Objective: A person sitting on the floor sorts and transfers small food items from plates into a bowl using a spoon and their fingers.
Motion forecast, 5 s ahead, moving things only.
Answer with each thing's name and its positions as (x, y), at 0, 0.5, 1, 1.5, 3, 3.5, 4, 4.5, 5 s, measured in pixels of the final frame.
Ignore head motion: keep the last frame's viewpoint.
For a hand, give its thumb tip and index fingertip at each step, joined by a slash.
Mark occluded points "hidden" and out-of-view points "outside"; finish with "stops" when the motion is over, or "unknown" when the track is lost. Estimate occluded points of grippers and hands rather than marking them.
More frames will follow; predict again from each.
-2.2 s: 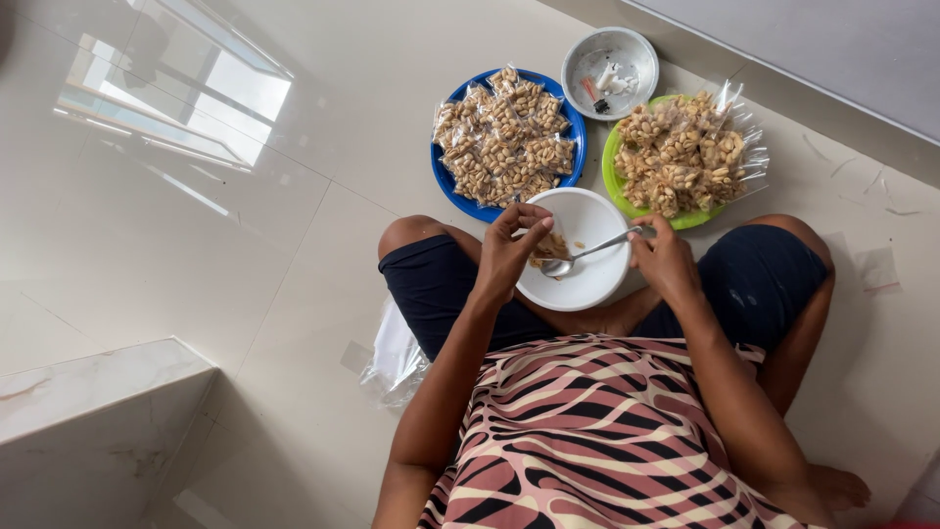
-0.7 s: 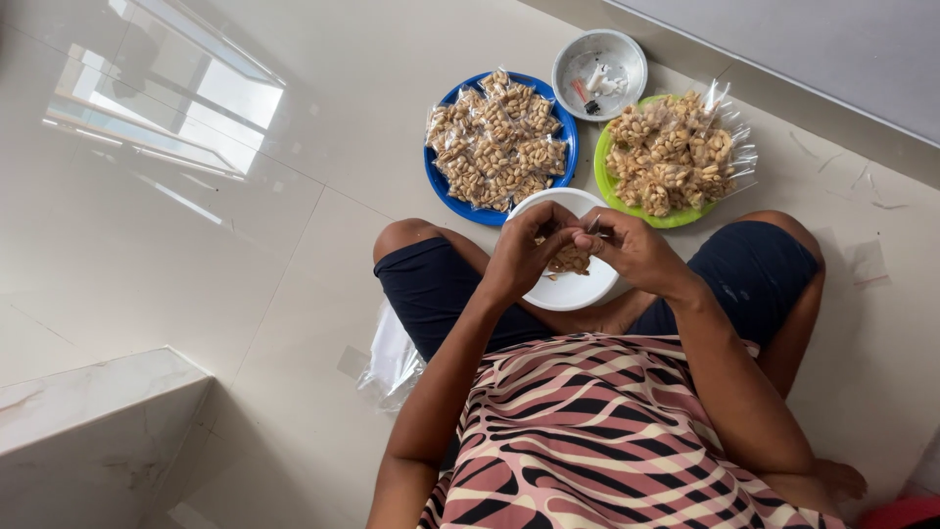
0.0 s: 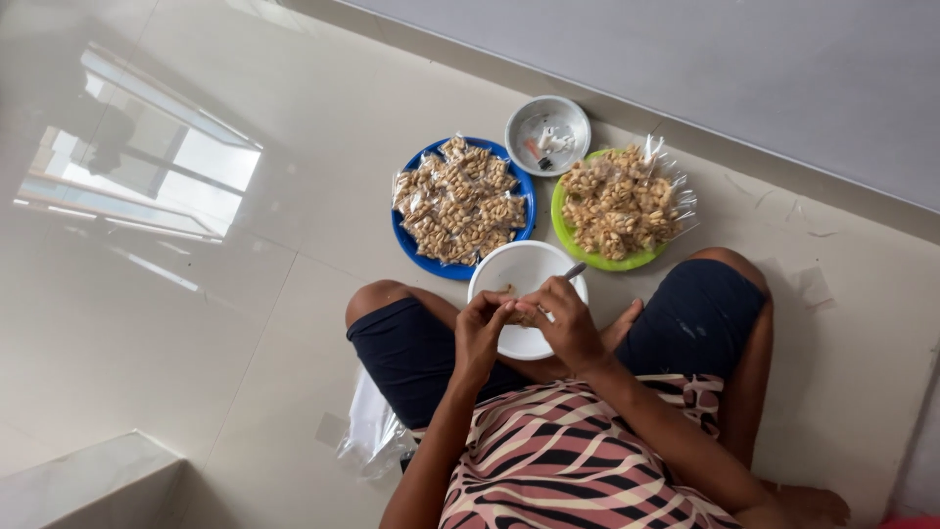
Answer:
small clear plastic peanut bag: hidden hidden hidden hidden hidden (370, 398) (325, 383) (484, 311) (499, 318)
left hand: (513, 301)/(513, 299) (526, 302)/(524, 304) (520, 302)/(515, 303) (521, 299)/(517, 301) (290, 424)/(292, 437) (370, 391)/(363, 389) (324, 392)/(332, 375) (468, 309)/(478, 295) (505, 330)/(500, 317)
right hand: (516, 305)/(521, 303) (531, 298)/(533, 303) (522, 308)/(520, 303) (524, 305)/(523, 292) (673, 231)/(681, 215) (673, 233)/(675, 217) (646, 244)/(651, 228) (487, 313)/(485, 293) (505, 316)/(512, 316)

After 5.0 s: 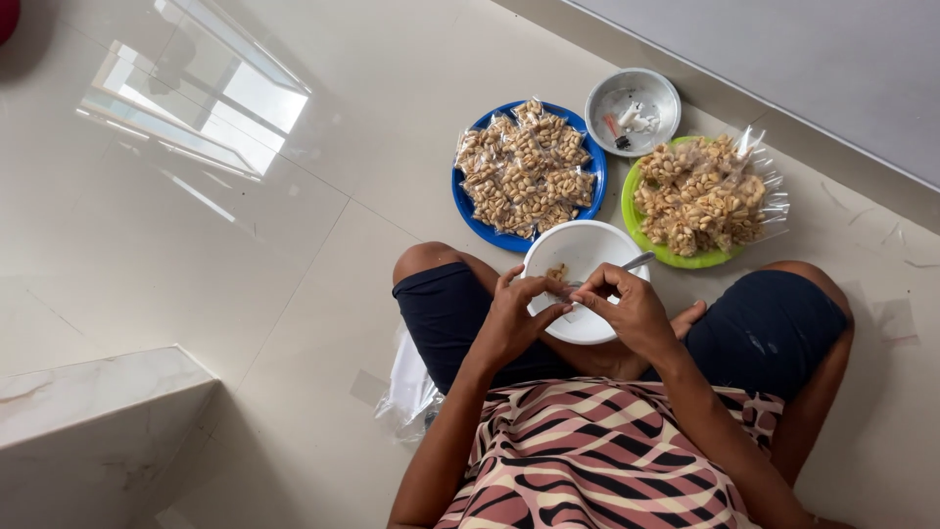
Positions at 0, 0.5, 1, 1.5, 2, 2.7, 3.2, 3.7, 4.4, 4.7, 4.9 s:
metal spoon: (623, 267) (623, 267) (623, 267) (623, 267) (623, 267) (623, 267) (623, 267) (601, 280) (598, 275) (593, 280) (613, 256)
small clear plastic peanut bag: (567, 294) (580, 290) (585, 294) (585, 289) (591, 292) (578, 293) (579, 296) (561, 288) (537, 284) (535, 282) (543, 289)
left hand: (572, 308)/(568, 293) (586, 302)/(561, 302) (589, 299)/(570, 302) (582, 300)/(592, 270) (590, 298)/(595, 248) (584, 299)/(580, 283) (593, 306)/(584, 290) (589, 290)/(566, 278) (564, 279)/(543, 280) (563, 276)/(542, 278) (572, 283)/(549, 284)
right hand: (574, 292)/(580, 294) (617, 279)/(609, 273) (595, 296)/(598, 291) (595, 299)/(590, 294) (599, 290)/(591, 284) (597, 313)/(583, 304) (578, 327)/(579, 301) (616, 276)/(612, 263) (616, 277)/(610, 275) (613, 281)/(605, 279) (633, 276)/(637, 274)

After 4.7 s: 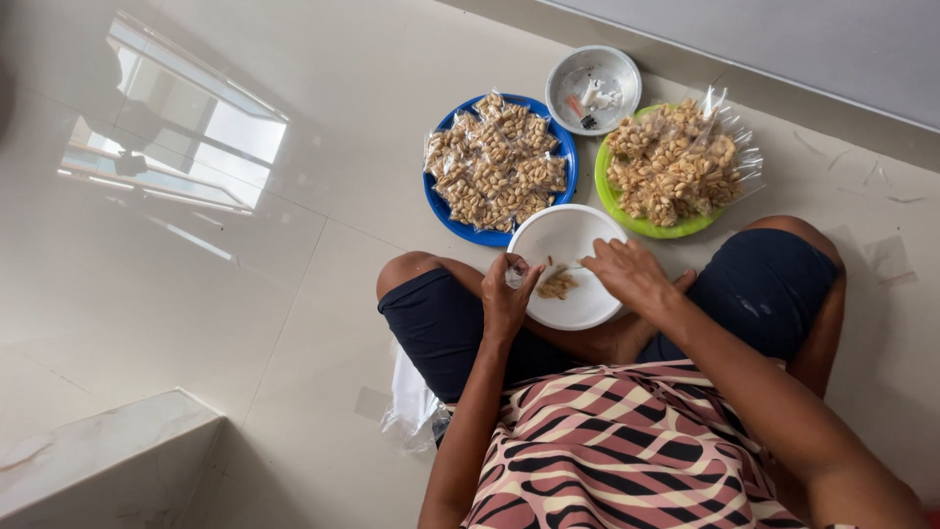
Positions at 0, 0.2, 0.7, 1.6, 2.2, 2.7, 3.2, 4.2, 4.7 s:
metal spoon: (579, 264) (593, 237) (593, 255) (580, 297) (610, 263) (574, 247) (593, 252) (578, 239) (578, 313)
small clear plastic peanut bag: (517, 275) (525, 281) (537, 288) (514, 288) (547, 268) (560, 261) (510, 260) (528, 261) (523, 268)
left hand: (544, 265)/(524, 270) (553, 271)/(531, 275) (567, 278)/(544, 281) (540, 275)/(520, 282) (553, 273)/(546, 258) (586, 265)/(564, 254) (536, 246)/(518, 252) (557, 252)/(536, 254) (542, 247)/(525, 260)
right hand: (597, 263)/(589, 262) (615, 254)/(620, 252) (630, 277)/(620, 259) (619, 304)/(593, 293) (653, 259)/(635, 253) (607, 253)/(609, 265) (634, 269)/(621, 250) (624, 256)/(605, 245) (601, 320)/(583, 313)

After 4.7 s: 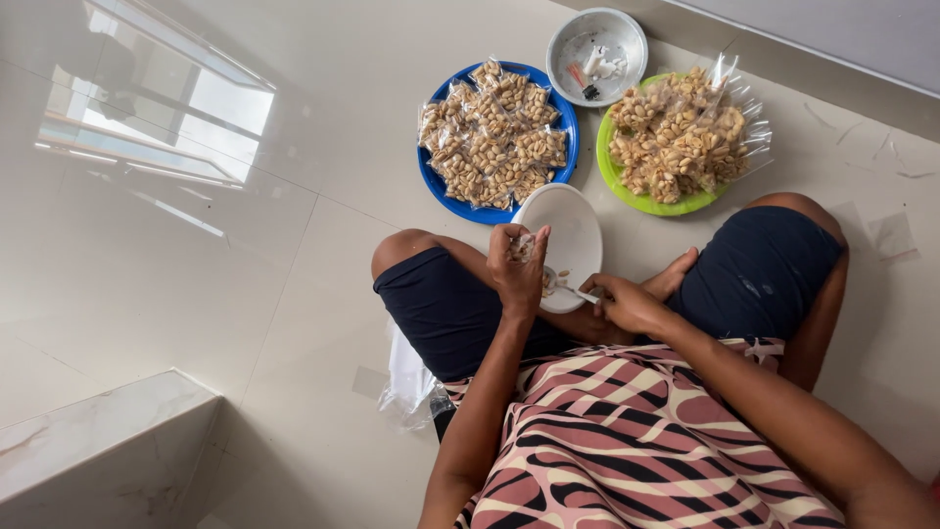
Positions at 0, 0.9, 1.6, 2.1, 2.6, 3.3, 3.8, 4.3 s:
metal spoon: (577, 292) (606, 238) (577, 214) (596, 225) (592, 295) (619, 238) (574, 248) (611, 245)
white plastic bowl: (555, 248) (564, 247) (564, 247) (575, 238) (576, 258) (566, 253) stops
small clear plastic peanut bag: (523, 247) (523, 245) (517, 249) (530, 242) (528, 242) (531, 248) (552, 241) (527, 229)
left hand: (543, 226)/(525, 239) (542, 234)/(523, 238) (543, 236)/(524, 236) (553, 229)/(530, 232) (549, 225)/(529, 235) (553, 235)/(535, 236) (585, 237)/(561, 227) (552, 238)/(559, 197)
right hand: (600, 298)/(582, 292) (655, 237)/(636, 229) (643, 222)/(637, 218) (640, 224)/(619, 215) (635, 294)/(615, 288) (667, 235)/(656, 224) (615, 227)/(612, 237) (649, 242)/(638, 234)

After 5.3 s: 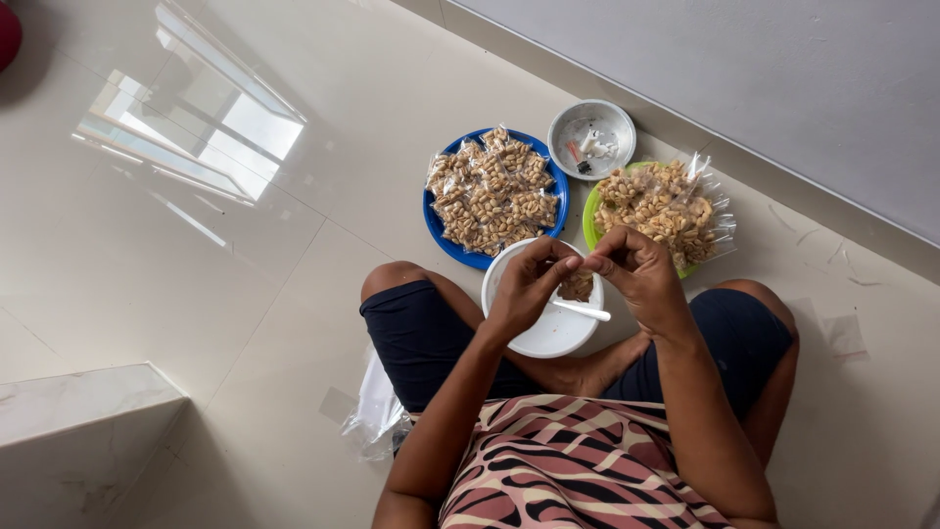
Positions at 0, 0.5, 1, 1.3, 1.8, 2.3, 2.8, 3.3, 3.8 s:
small clear plastic peanut bag: (577, 281) (583, 283) (573, 280) (573, 288) (562, 294) (571, 288) (547, 279) (540, 274) (554, 286)
left hand: (578, 262)/(579, 262) (581, 268)/(582, 259) (571, 271)/(567, 264) (574, 276)/(570, 268) (569, 274)/(564, 267) (570, 267)/(577, 258) (546, 256)/(546, 256) (526, 257)/(529, 260) (562, 271)/(557, 267)
right hand: (584, 259)/(592, 258) (585, 262)/(586, 249) (559, 299)/(551, 287) (551, 309)/(545, 305) (567, 290)/(565, 263) (583, 266)/(582, 260) (561, 285)/(570, 310) (564, 278)/(566, 293) (566, 262)/(571, 264)

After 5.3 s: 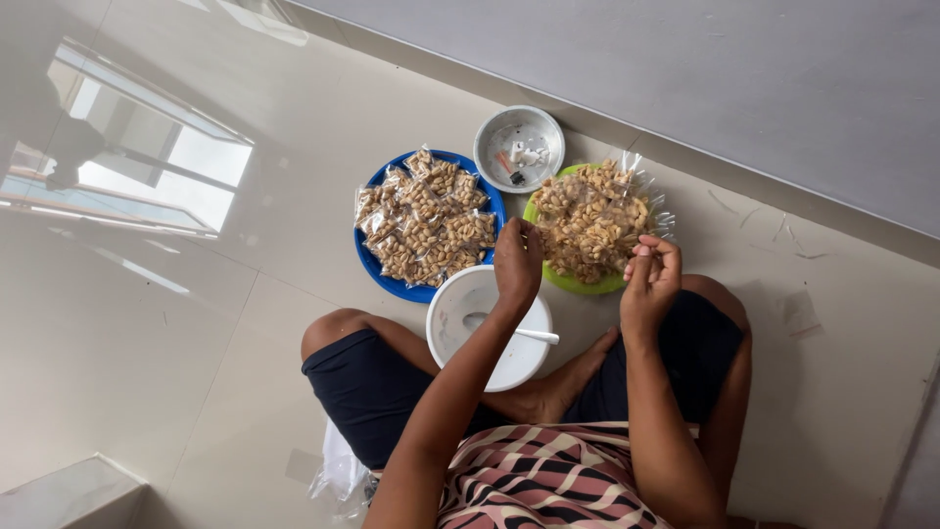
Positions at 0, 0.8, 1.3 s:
small clear plastic peanut bag: (539, 240) (570, 213) (568, 215)
left hand: (532, 232)/(533, 235) (564, 206)/(566, 202) (561, 214)/(553, 184)
right hand: (647, 250)/(643, 242) (664, 250)/(661, 238) (666, 249)/(666, 238)

